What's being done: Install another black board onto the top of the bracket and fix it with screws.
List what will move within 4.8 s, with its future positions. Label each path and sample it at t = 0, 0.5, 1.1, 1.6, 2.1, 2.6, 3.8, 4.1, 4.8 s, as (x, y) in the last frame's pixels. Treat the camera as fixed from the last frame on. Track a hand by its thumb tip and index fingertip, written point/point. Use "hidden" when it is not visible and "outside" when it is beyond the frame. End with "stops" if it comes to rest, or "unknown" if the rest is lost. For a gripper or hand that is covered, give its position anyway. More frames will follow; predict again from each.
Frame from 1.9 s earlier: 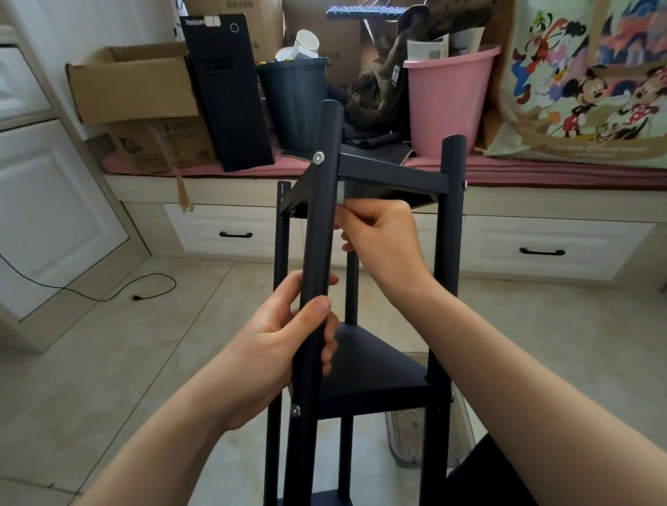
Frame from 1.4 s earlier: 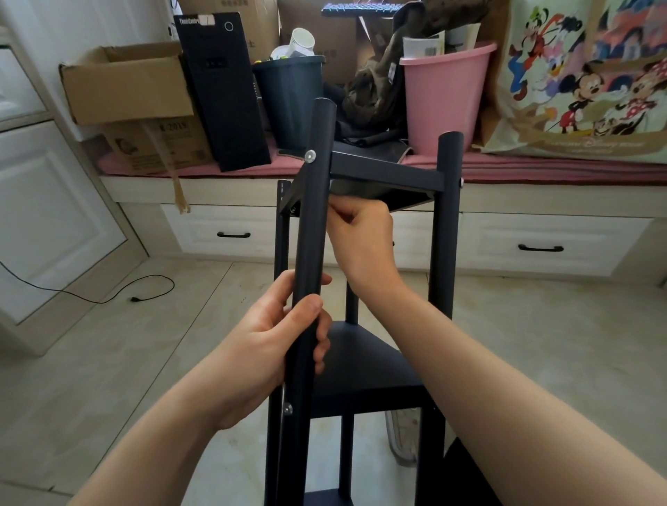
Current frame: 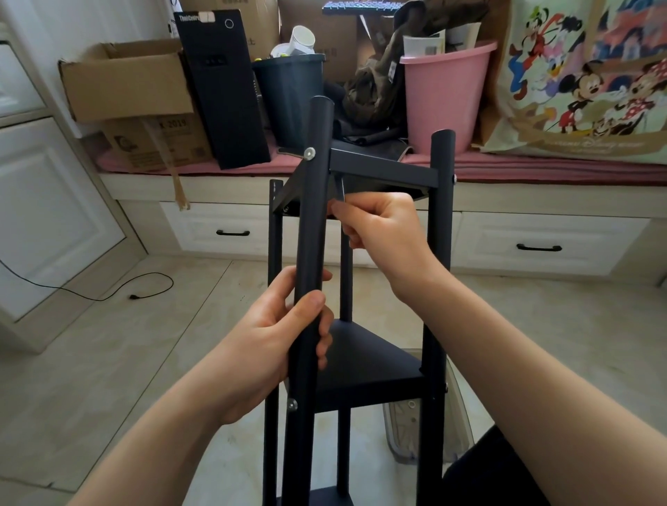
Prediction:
black three-tier shelf rack: (361, 363) (362, 365) (354, 364) (357, 365) (353, 362) (332, 350) (313, 295) (319, 292) (324, 298)
small silver wrench: (341, 191) (333, 193) (331, 193) (329, 193) (368, 217) (386, 225) (374, 194) (372, 231) (323, 332)
left hand: (324, 296)/(338, 281) (330, 291)/(339, 285) (318, 296)/(332, 284) (326, 289)/(335, 285) (324, 301)/(330, 279) (304, 290)/(305, 258) (283, 348)/(294, 356) (301, 341)/(302, 341) (306, 332)/(294, 310)
right hand: (333, 202)/(322, 216) (326, 202)/(322, 228) (315, 201)/(308, 225) (320, 204)/(317, 231) (373, 235)/(364, 252) (377, 234)/(362, 246) (367, 209)/(357, 215) (369, 244)/(364, 248) (326, 342)/(311, 351)

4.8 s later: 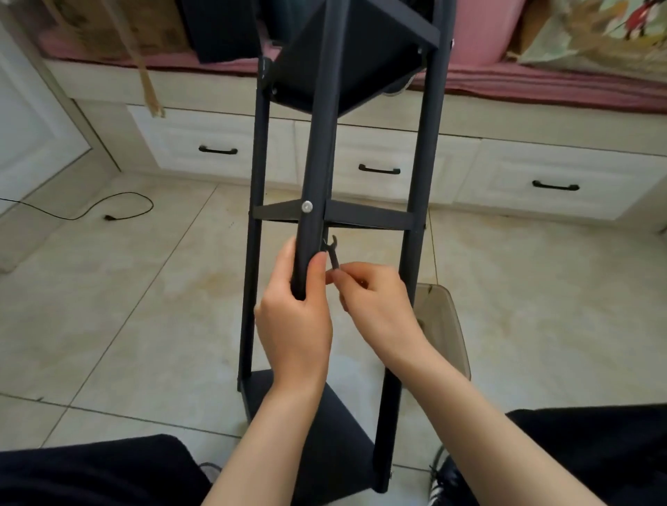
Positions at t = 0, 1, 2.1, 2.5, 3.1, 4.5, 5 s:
black three-tier shelf rack: (339, 214) (318, 221) (317, 223) (314, 223) (317, 224) (316, 223) (310, 221)
small silver wrench: (333, 256) (303, 241) (295, 238) (293, 237) (296, 245) (291, 236) (291, 239)
left hand: (316, 254)/(300, 228) (289, 253)/(282, 232) (275, 261)/(261, 235) (275, 261)/(257, 235) (274, 262)/(256, 238) (274, 261)/(257, 236) (267, 260)/(251, 236)
right hand: (337, 268)/(318, 277) (302, 248)/(285, 260) (279, 239)/(271, 257) (286, 245)/(274, 255) (297, 253)/(281, 265) (283, 242)/(277, 253) (278, 243)/(271, 254)

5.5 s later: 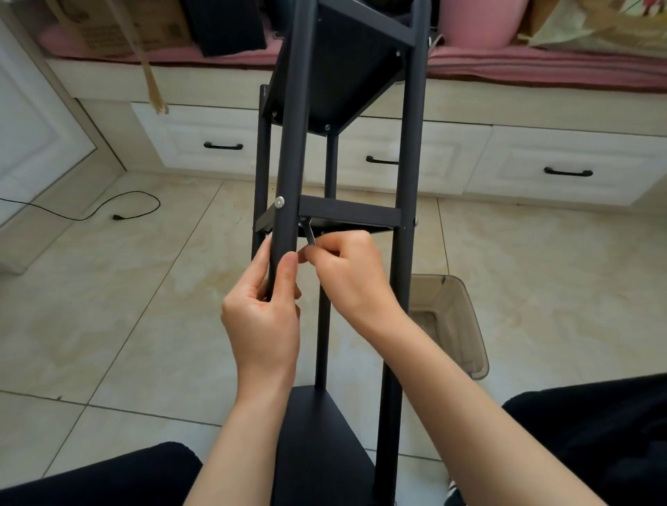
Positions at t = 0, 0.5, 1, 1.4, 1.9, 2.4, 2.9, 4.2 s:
black three-tier shelf rack: (329, 212) (330, 210) (336, 212) (340, 215) (340, 217) (356, 233) (342, 236) (299, 246)
small silver wrench: (310, 234) (309, 228) (307, 229) (315, 239) (325, 252) (439, 208) (403, 143) (284, 140)
left hand: (288, 252)/(274, 231) (288, 251)/(273, 230) (295, 254)/(278, 227) (297, 255)/(284, 228) (298, 256)/(277, 230) (322, 284)/(288, 252) (276, 270)/(279, 262) (319, 307)/(311, 293)
right hand: (312, 246)/(298, 261) (312, 238)/(303, 256) (301, 236)/(296, 253) (301, 238)/(298, 251) (325, 267)/(314, 280) (437, 225)/(435, 244) (400, 173)/(398, 186) (292, 170)/(278, 198)

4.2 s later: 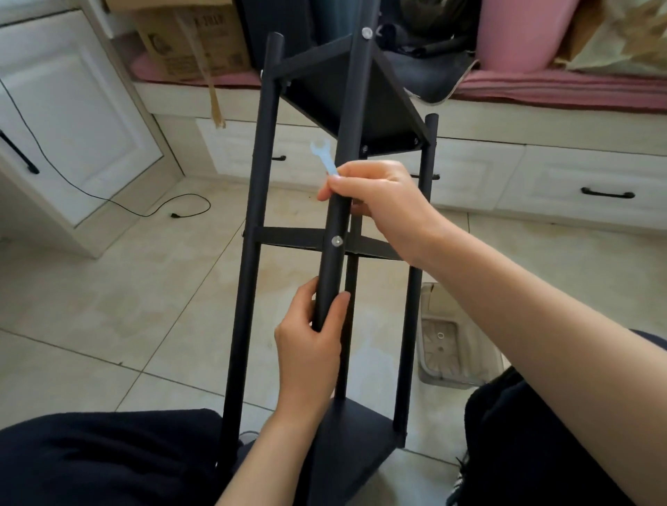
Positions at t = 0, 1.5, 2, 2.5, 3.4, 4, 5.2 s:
small silver wrench: (326, 160) (329, 246) hidden hidden (338, 252) (337, 249) (333, 253)
left hand: (344, 293)/(339, 282) (322, 271)/(320, 249) (324, 271)/(321, 250) (322, 274)/(319, 255) (329, 276)/(327, 252) (327, 276)/(325, 251) (325, 277)/(325, 258)
right hand: (331, 182)/(319, 203) (328, 254)/(318, 272) (325, 252)/(319, 268) (316, 260)/(309, 269) (336, 263)/(325, 274) (334, 254)/(326, 273) (313, 258)/(303, 267)

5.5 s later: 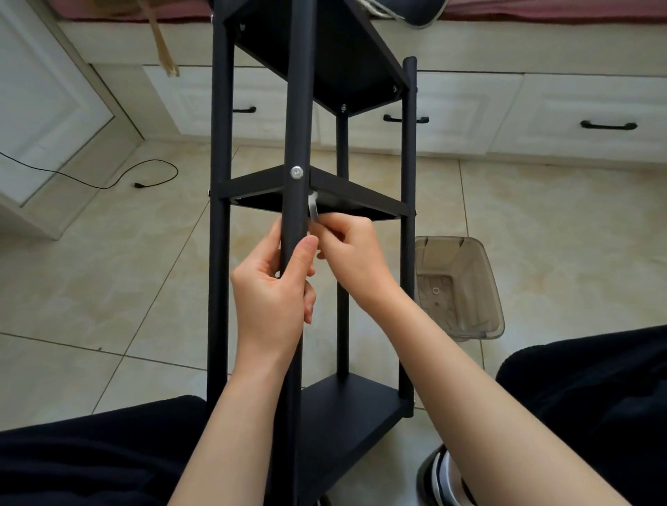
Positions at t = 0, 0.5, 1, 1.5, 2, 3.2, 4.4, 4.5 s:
black three-tier shelf rack: (307, 188) (309, 190) (312, 189) (312, 190) (309, 191) (321, 180) (314, 193) (321, 190)
small silver wrench: (314, 209) (317, 207) (323, 204) hidden hidden (429, 159) (377, 117) (370, 119)
left hand: (306, 235)/(302, 210) (310, 235)/(308, 208) (313, 235)/(312, 206) (309, 236)/(306, 209) (303, 236)/(304, 215) (278, 245)/(271, 214) (232, 232)/(225, 220) (244, 237)/(215, 208)
right hand: (312, 221)/(300, 230) (321, 214)/(305, 229) (325, 207)/(311, 222) (309, 210)/(301, 222) (299, 213)/(293, 221) (419, 176)/(414, 180) (371, 144)/(362, 144) (363, 141)/(356, 141)

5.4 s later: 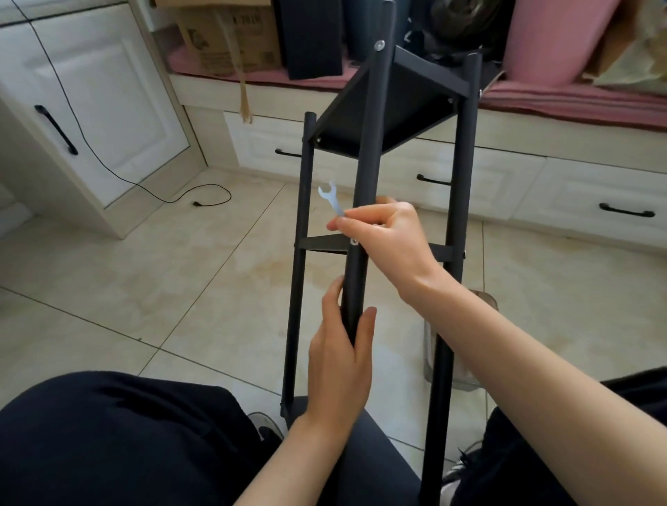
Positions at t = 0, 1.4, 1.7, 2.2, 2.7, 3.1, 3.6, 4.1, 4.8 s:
black three-tier shelf rack: (365, 250) (363, 239) (363, 238) (367, 241) (377, 243) (382, 244) (383, 244) (384, 244) (373, 242)
small silver wrench: (333, 201) (353, 251) (352, 251) (339, 251) (353, 253) (366, 257) (367, 255) (360, 253) (355, 252)
left hand: (370, 307)/(351, 276) (334, 298)/(311, 260) (333, 298)/(308, 260) (332, 301)/(309, 260) (341, 303)/(317, 261) (343, 305)/(324, 264) (344, 304)/(325, 264) (343, 303)/(324, 262) (338, 302)/(318, 261)
right hand: (331, 216)/(322, 224) (355, 256)/(341, 264) (354, 256)/(342, 263) (331, 258)/(325, 262) (351, 260)/(339, 262) (365, 263)/(352, 270) (368, 261)/(357, 263) (355, 259)/(347, 261) (353, 260)/(343, 260)

